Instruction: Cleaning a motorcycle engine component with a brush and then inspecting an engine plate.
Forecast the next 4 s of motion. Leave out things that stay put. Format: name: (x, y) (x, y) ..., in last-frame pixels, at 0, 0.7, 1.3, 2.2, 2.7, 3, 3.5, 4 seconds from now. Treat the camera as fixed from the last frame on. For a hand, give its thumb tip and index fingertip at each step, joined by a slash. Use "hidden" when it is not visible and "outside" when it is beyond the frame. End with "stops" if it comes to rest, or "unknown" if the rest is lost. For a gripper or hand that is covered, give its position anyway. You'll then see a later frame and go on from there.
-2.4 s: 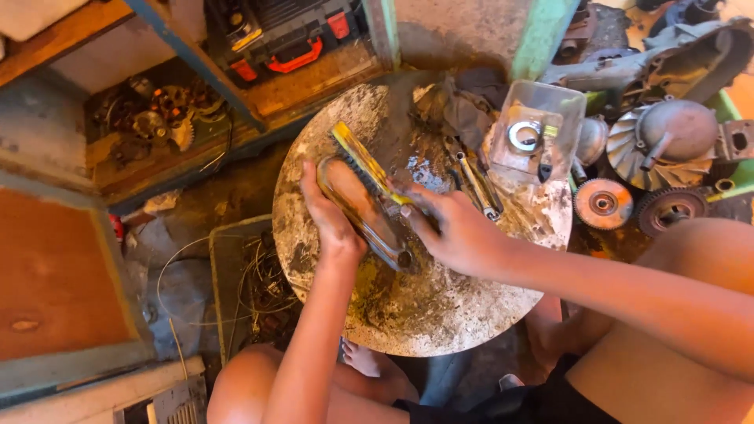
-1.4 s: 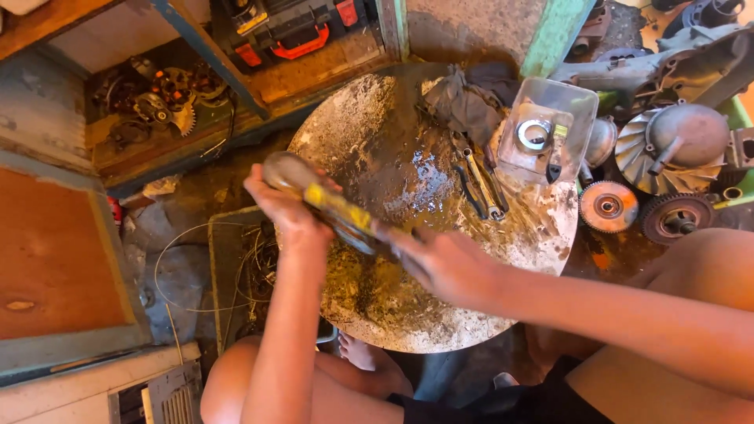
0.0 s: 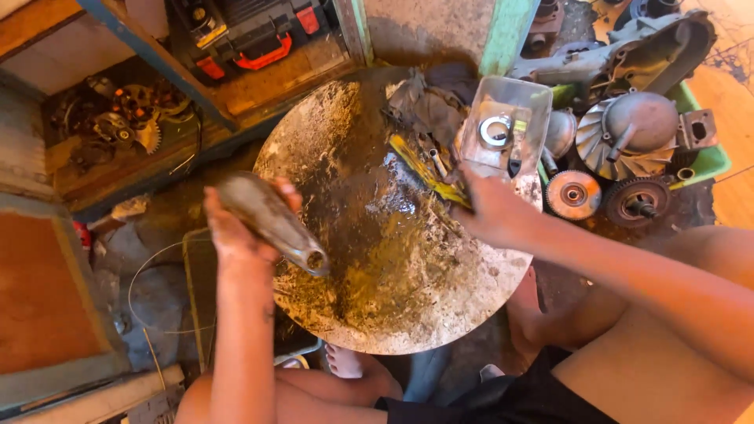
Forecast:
oblong metal engine cover: (271, 223) (315, 243) (347, 272) (344, 251) (337, 252) (348, 260) (347, 260) (330, 257)
yellow wire brush: (431, 177) (414, 188) stops
dark-handled paintbrush: (516, 147) (527, 127) (523, 91) (351, 286) (333, 299) (321, 206) (351, 203) (478, 67)
left hand: (211, 188)/(265, 179) (262, 185)/(322, 190) (298, 218)/(350, 216) (311, 198)/(352, 211) (300, 202)/(346, 210) (303, 201)/(359, 201) (305, 199)/(355, 215) (308, 202)/(334, 207)
right hand: (455, 216)/(455, 190) (508, 188)/(486, 162) (525, 104)/(520, 93) (412, 309)/(371, 293) (388, 325)/(364, 320) (377, 231)/(365, 231) (400, 221)/(376, 218) (501, 80)/(487, 80)

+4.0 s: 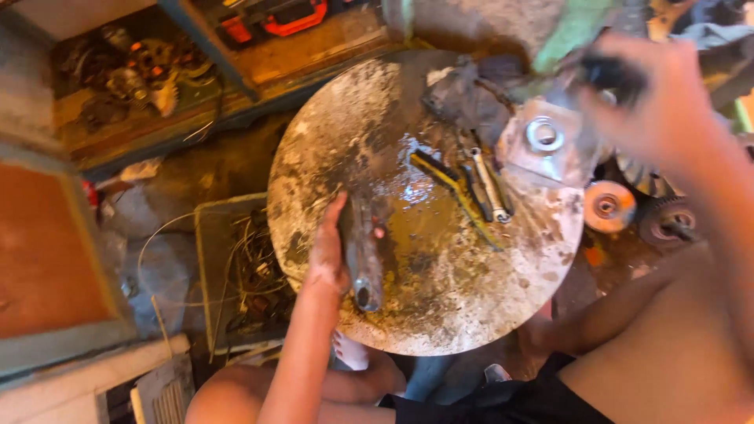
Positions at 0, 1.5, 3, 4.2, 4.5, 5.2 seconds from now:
oblong metal engine cover: (362, 252) (376, 248) (357, 254) (378, 241) (377, 230) (373, 234)
dark-handled paintbrush: (577, 75) (447, 226) (493, 183) (414, 245) (419, 252) (417, 226)
left hand: (344, 193)/(369, 200) (353, 201)/(380, 205) (350, 196)/(372, 209) (352, 179)/(372, 194) (339, 197)/(358, 202) (340, 200)/(360, 197)
right hand: (586, 87)/(570, 86) (457, 236)/(437, 223) (516, 182)/(490, 171) (430, 276)/(408, 271) (433, 274)/(408, 272) (430, 249)/(408, 246)

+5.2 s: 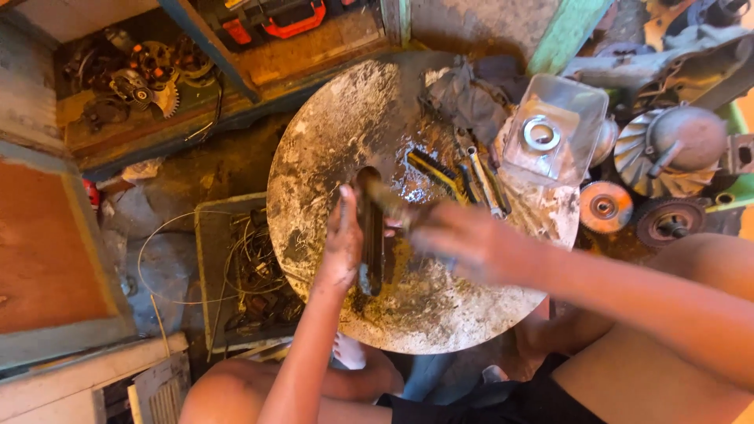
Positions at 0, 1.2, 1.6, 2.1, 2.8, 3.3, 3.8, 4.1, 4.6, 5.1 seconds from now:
oblong metal engine cover: (370, 231) (361, 232) (369, 231) (352, 213) (327, 198) (339, 198) (343, 211) (346, 216) (352, 217) (339, 219)
dark-handled paintbrush: (412, 219) (410, 274) (417, 221) (404, 242) (416, 230) (424, 222) (602, 63) (618, 87) (576, 95) (576, 88)
left hand: (337, 196)/(358, 195) (320, 178)/(387, 188) (329, 180)/(388, 200) (308, 176)/(362, 178) (275, 195)/(334, 160) (311, 198)/(345, 162) (299, 198)/(336, 176) (306, 196)/(339, 181) (316, 204)/(347, 182) (283, 197)/(328, 178)
right hand: (425, 243)/(403, 241) (422, 282)/(395, 285) (431, 240)/(407, 236) (422, 260)/(401, 259) (424, 237)/(406, 230) (428, 226)/(416, 220) (603, 70)/(588, 65) (610, 100)/(604, 101) (587, 108)/(567, 103) (580, 96)/(571, 89)

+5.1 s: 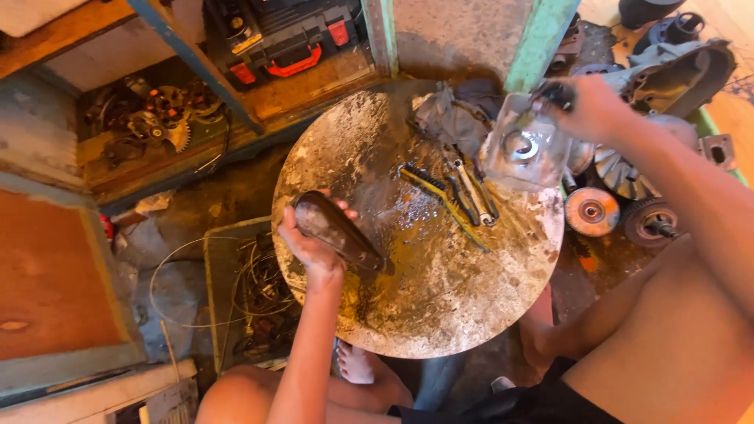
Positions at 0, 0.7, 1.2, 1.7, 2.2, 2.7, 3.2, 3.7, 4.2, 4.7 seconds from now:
oblong metal engine cover: (337, 231) (353, 228) (332, 224) (320, 224) (333, 225) (356, 232) (370, 233) (375, 231) (338, 193) (303, 185)
dark-handled paintbrush: (542, 102) (393, 227) (382, 258) (381, 265) (396, 220) (386, 240) (386, 215) (400, 200) (411, 178) (449, 111)
left hand: (285, 212)/(326, 194) (312, 195)/(339, 193) (286, 204)/(321, 203) (276, 219)/(305, 197) (277, 210)/(321, 190) (307, 186)/(351, 176) (331, 172)/(348, 170) (328, 182)/(359, 173) (287, 138)/(326, 133) (244, 140)/(290, 138)
right hand: (546, 110)/(538, 104) (393, 240)/(384, 235) (395, 272)/(385, 267) (396, 279)/(384, 276) (403, 226)/(383, 222) (400, 253)/(381, 247) (398, 232)/(378, 223) (407, 210)/(391, 206) (414, 172)/(406, 173) (451, 98)/(443, 101)

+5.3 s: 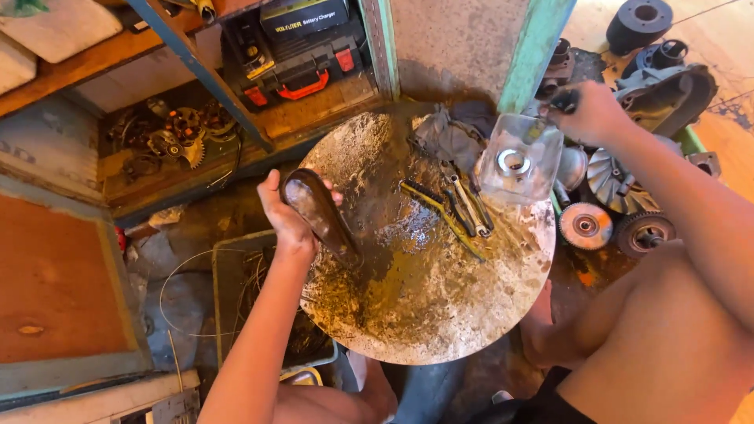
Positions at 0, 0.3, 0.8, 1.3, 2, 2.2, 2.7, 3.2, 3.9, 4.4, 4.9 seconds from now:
oblong metal engine cover: (320, 216) (329, 217) (364, 223) (341, 199) (340, 190) (341, 191) (362, 218) (345, 219) (333, 202) (354, 212) (339, 197)
dark-handled paintbrush: (554, 106) (552, 116) (442, 149) (391, 239) (383, 209) (375, 214) (388, 187) (376, 193) (374, 242) (383, 194) (382, 226)
left hand: (271, 174)/(316, 176) (286, 175)/(332, 178) (326, 176)/(359, 183) (299, 162)/(332, 160) (302, 148)/(338, 147) (307, 147)/(343, 150) (345, 149)/(376, 161) (316, 155)/(353, 164) (302, 152)/(335, 155) (318, 168)/(348, 168) (305, 150)/(340, 152)
right hand: (545, 115)/(544, 113) (553, 123)/(556, 120) (445, 140)/(434, 140) (400, 248)/(390, 243) (391, 226)/(376, 220) (396, 237)/(377, 236) (407, 204)/(384, 206) (388, 209)/(375, 206) (382, 255)/(360, 256) (400, 214)/(388, 214) (390, 240)/(370, 236)

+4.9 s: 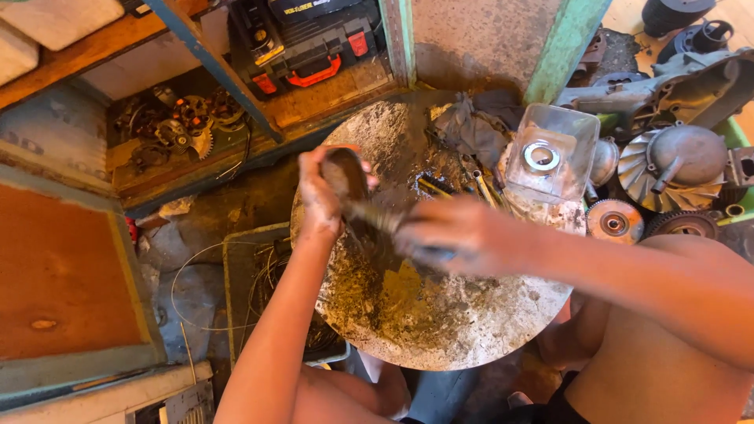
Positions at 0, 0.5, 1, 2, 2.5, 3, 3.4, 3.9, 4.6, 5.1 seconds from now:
oblong metal engine cover: (353, 194) (376, 222) (371, 225) (336, 194) (351, 216) (357, 221) (363, 230) (357, 221) (344, 216) (343, 211)
dark-handled paintbrush: (403, 232) (401, 224) (399, 203) (398, 249) (558, 91) (581, 113) (505, 129) (415, 212) (407, 214) (406, 240)
left hand: (318, 145)/(354, 147) (358, 153)/(378, 174) (354, 153)/(379, 171) (293, 151)/(326, 147) (327, 156)/(351, 171) (333, 163)/(358, 172) (349, 165)/(376, 176) (331, 159)/(360, 164) (315, 157)/(346, 164) (313, 156)/(339, 160)
right hand: (410, 247)/(390, 243) (416, 249)/(402, 250) (416, 228)/(403, 223) (416, 269)/(401, 267) (550, 95)/(549, 100) (578, 117)/(581, 127) (495, 123)/(513, 115) (425, 211)/(416, 204) (406, 217)/(397, 215) (403, 251)/(392, 249)

